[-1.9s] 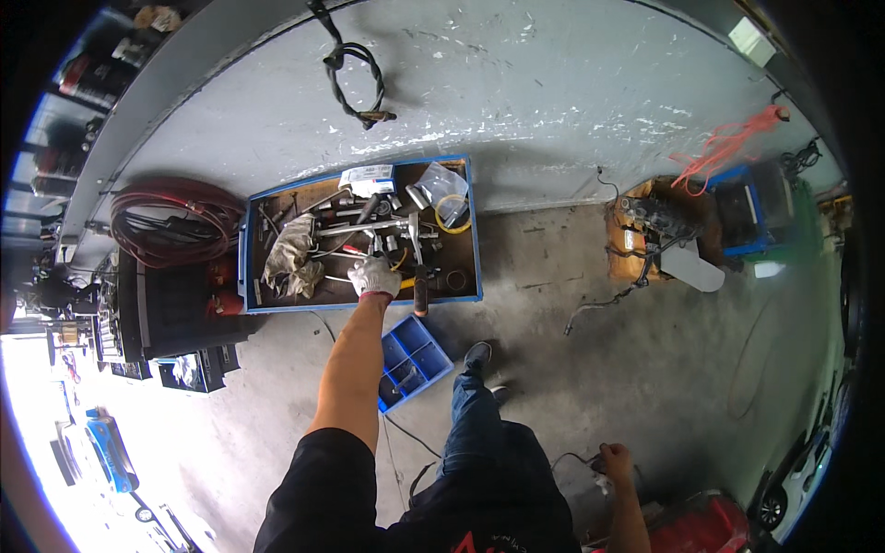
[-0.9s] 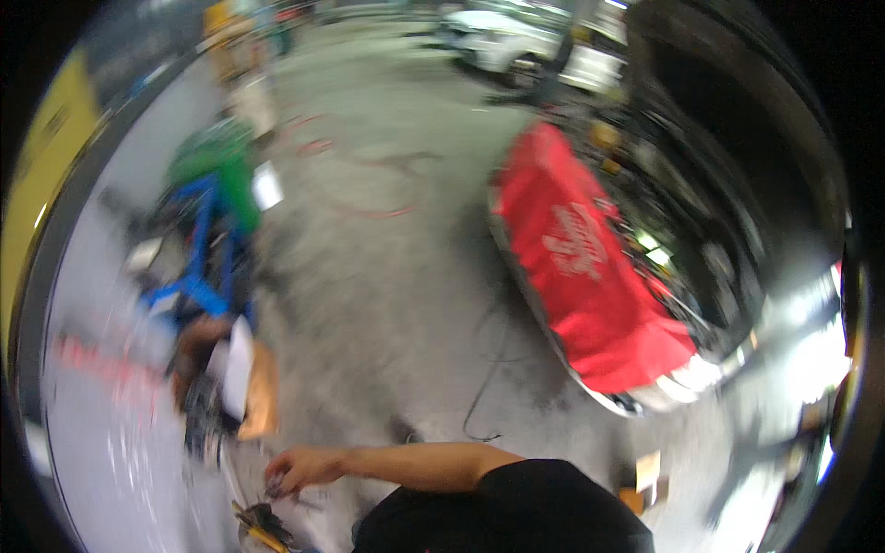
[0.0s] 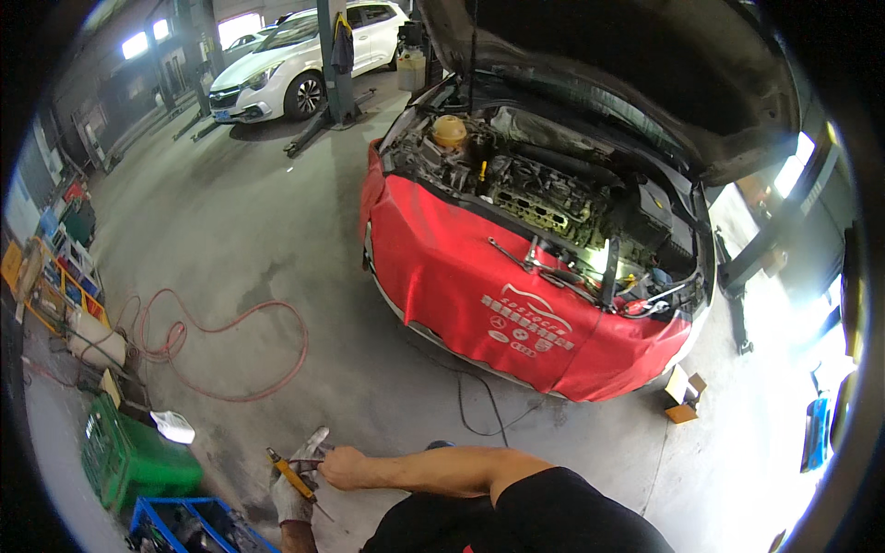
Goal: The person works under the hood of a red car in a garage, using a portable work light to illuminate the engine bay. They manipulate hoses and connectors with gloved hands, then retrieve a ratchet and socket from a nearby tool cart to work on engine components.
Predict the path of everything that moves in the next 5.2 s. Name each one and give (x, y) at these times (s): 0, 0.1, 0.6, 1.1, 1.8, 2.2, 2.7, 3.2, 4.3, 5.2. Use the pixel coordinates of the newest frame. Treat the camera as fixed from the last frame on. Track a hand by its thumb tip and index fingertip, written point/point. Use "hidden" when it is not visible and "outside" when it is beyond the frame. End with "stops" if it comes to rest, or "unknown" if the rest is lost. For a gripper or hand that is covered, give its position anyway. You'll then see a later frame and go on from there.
yellow air blow gun: (292, 477) (274, 461) (238, 309) (198, 244) (148, 222) (133, 231) (159, 296) (167, 314) (141, 240) (301, 193)
red air hose: (207, 332) (207, 332) (207, 332) (207, 332) (207, 332) (207, 332) (209, 354) (193, 347) (182, 363) (270, 353)
left hand: (284, 464)/(288, 460) (276, 441)/(279, 437) (237, 300)/(232, 299) (195, 240)/(194, 240) (144, 220)/(145, 222) (130, 233)/(131, 237) (159, 302)/(163, 305) (165, 306)/(172, 324) (147, 237)/(145, 249) (247, 205)/(254, 197)
right hand: (330, 474)/(332, 472) (310, 446)/(312, 445) (223, 278)/(215, 285) (183, 225)/(178, 228) (136, 223)/(136, 228) (128, 251)/(132, 257) (173, 313)/(176, 319) (168, 308)/(169, 311) (125, 253)/(126, 260) (274, 244)/(292, 239)

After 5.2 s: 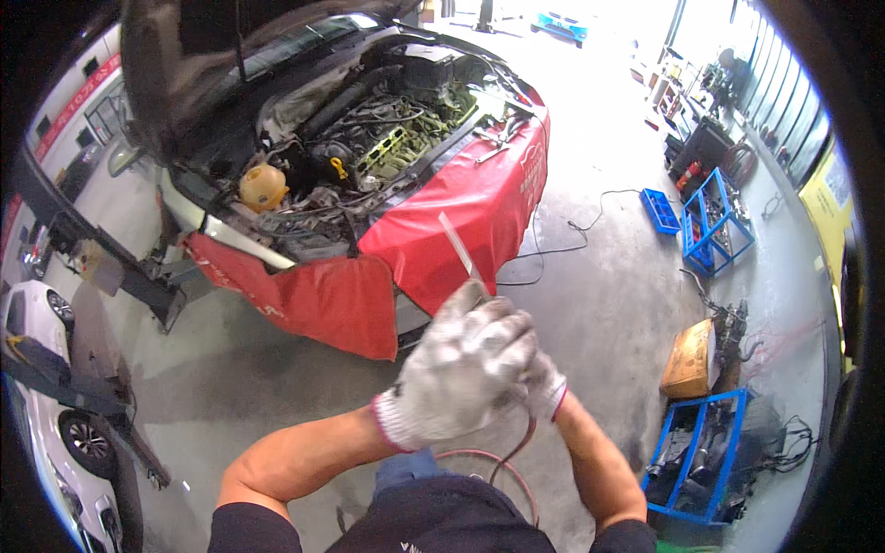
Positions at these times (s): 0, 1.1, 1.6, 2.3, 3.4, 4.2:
yellow air blow gun: (473, 276) (610, 162) (601, 130) (397, 141) (396, 159) (417, 152)
red air hose: (514, 453) (600, 200) (606, 196) (495, 167) (498, 193) (510, 261)
black portable work light: (494, 101) (490, 103) (479, 81) (333, 120) (307, 162) (327, 139)
left hand: (507, 387)/(517, 348) (518, 111)/(508, 122) (494, 81)/(496, 86) (365, 176)/(355, 179) (352, 197)/(341, 204) (366, 193)/(356, 200)
right hand: (492, 377)/(492, 338) (605, 157)/(602, 168) (601, 125)/(596, 141) (395, 143)/(414, 147) (393, 161)/(408, 161) (428, 161)/(429, 161)

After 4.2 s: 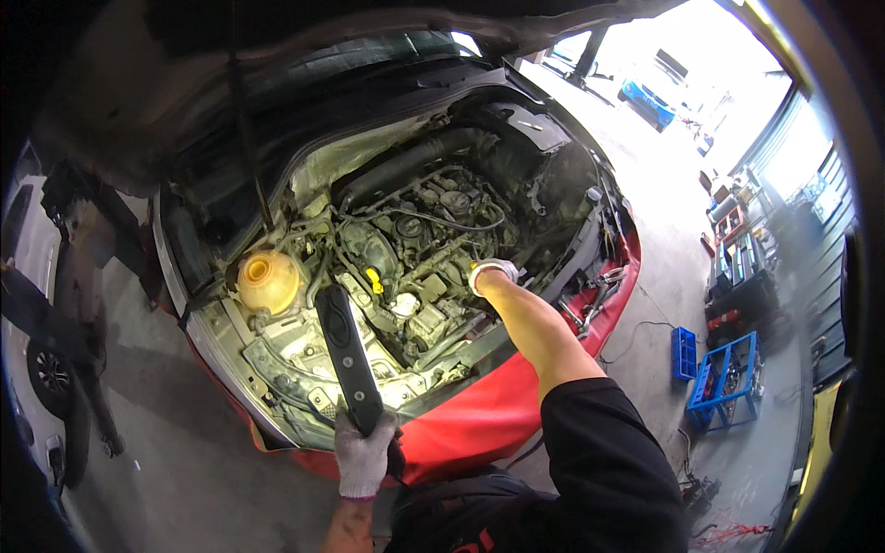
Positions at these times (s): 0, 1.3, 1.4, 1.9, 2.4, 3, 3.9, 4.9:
yellow air blow gun: (474, 265) (467, 271) (465, 277) (495, 258) (483, 273) (471, 287) (499, 253) (510, 243)
red air hose: (526, 453) (506, 318) (509, 318) (565, 358) (585, 393) (585, 384) (594, 380) (615, 343)
black portable work light: (350, 362) (475, 309) (475, 310) (490, 305) (493, 307) (460, 327) (464, 335) (467, 337)
left hand: (391, 415)/(376, 411) (514, 357)/(496, 359) (513, 357)/(495, 360) (525, 354)/(507, 354) (532, 351)/(513, 356) (503, 364)/(488, 369) (509, 371)/(489, 378) (512, 371)/(491, 376)
right hand: (483, 285)/(484, 281) (469, 273)/(466, 291) (469, 279)/(467, 296) (499, 259)/(498, 278) (485, 279)/(486, 290) (476, 288)/(484, 295) (499, 260)/(508, 268) (515, 252)/(521, 256)

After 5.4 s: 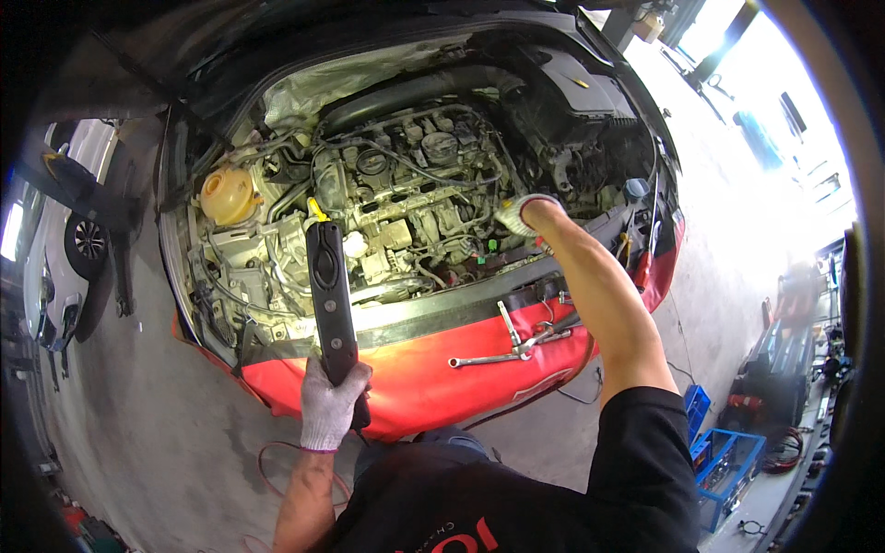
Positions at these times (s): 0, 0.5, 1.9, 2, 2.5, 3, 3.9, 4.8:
yellow air blow gun: (506, 206) (439, 224) (411, 268) (431, 275) (578, 292) (693, 258) (680, 204) hidden
red air hose: (553, 391) (513, 405) (482, 425) (488, 424) (570, 445) (637, 383) (662, 302) (399, 459)
black portable work light: (330, 307) (323, 313) (305, 384) (300, 400) (298, 392) (378, 322) (359, 299) (349, 241)
left hand: (363, 365)/(345, 357) (358, 373)/(338, 362) (343, 439)/(328, 425) (339, 451)/(325, 438) (331, 449)/(311, 429) (392, 386)/(370, 368) (392, 362)/(371, 345) (341, 296)/(306, 257)
right hand: (508, 216)/(514, 227) (447, 243)/(448, 240) (410, 288)/(423, 272) (421, 295)/(433, 279) (553, 311)/(576, 321) (680, 259)/(677, 273) (670, 205)/(669, 218) (680, 250)/(672, 239)

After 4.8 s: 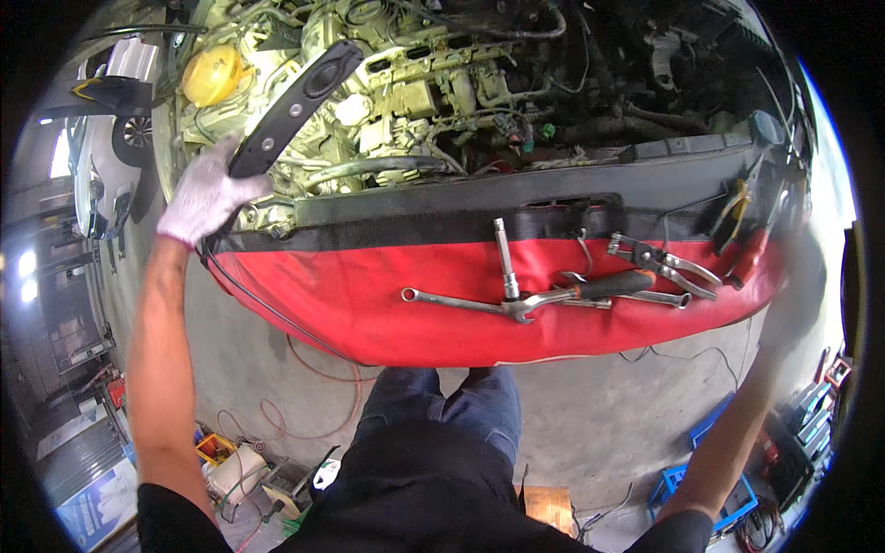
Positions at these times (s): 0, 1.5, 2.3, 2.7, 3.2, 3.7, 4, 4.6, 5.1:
black portable work light: (293, 111) (359, 119) (465, 90) (512, 104) (491, 84) (452, 97) (423, 102) (377, 111) (355, 116)
left hand: (267, 185)/(242, 137) (305, 149)/(307, 106) (429, 127)/(420, 77) (469, 138)/(461, 85) (442, 117)/(438, 72) (396, 133)/(390, 92) (370, 142)/(364, 98) (330, 152)/(323, 112) (310, 158)/(303, 121)
right hand: (808, 259)/(801, 232) (588, 350)/(581, 356) (555, 347)/(561, 358) (544, 365)/(547, 367) (545, 336)/(549, 337) (552, 357)/(553, 360) (560, 347)/(567, 347) (579, 349)/(573, 350) (587, 352)/(578, 355)

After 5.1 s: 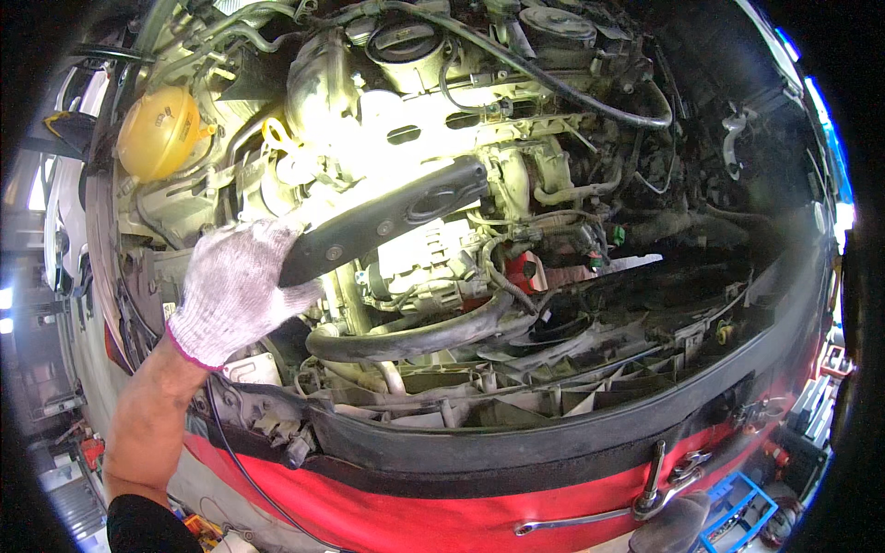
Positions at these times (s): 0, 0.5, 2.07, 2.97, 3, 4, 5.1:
black portable work light: (380, 224) (356, 235) (423, 246) (432, 264) (432, 267) (455, 160) (532, 141)
left hand: (309, 293)/(294, 231) (292, 297)/(278, 244) (344, 296)/(350, 228) (352, 310)/(355, 248) (352, 310)/(356, 248) (399, 218)/(376, 154) (445, 218)/(429, 136)
right hand: (694, 515)/(672, 507) (695, 513)/(673, 503) (662, 515)/(668, 516) (658, 508)/(669, 517) (658, 509)/(668, 517) (668, 509)/(671, 510) (648, 511)/(654, 518)

